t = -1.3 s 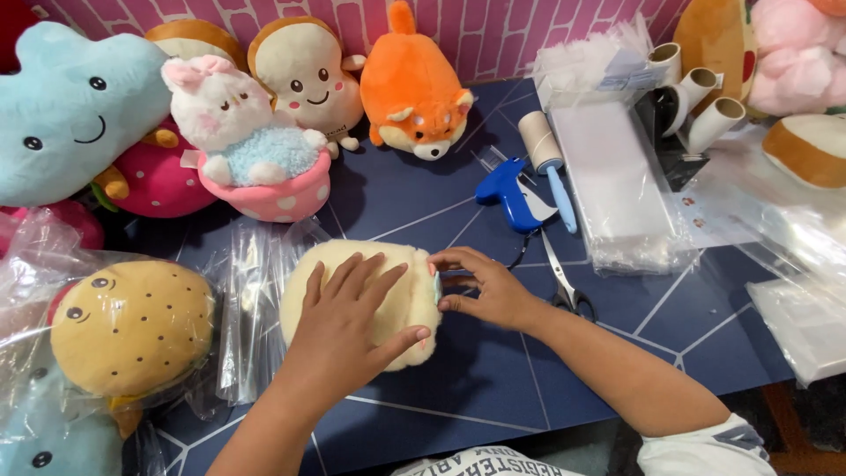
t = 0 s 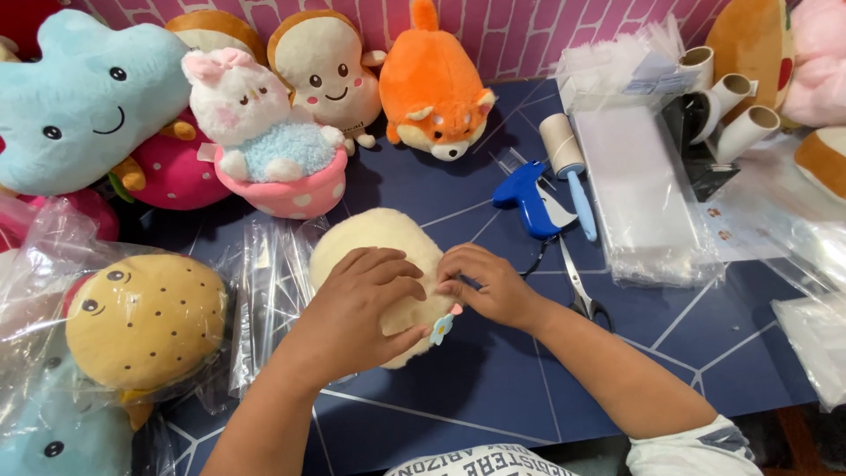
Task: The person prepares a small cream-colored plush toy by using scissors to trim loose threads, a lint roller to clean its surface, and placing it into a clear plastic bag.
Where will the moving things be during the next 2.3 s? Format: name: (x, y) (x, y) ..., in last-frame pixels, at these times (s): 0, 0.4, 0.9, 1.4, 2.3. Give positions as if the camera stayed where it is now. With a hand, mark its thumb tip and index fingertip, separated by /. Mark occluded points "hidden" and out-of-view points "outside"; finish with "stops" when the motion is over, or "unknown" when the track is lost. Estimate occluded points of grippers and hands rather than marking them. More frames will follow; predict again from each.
left hand: (422, 333)/(421, 304) (443, 304)/(434, 284) (437, 297)/(432, 290) (438, 304)/(434, 291) (439, 305)/(431, 303)
right hand: (437, 286)/(438, 285) (445, 296)/(441, 284) (445, 290)/(445, 288) (446, 295)/(445, 290) (653, 94)/(646, 91)

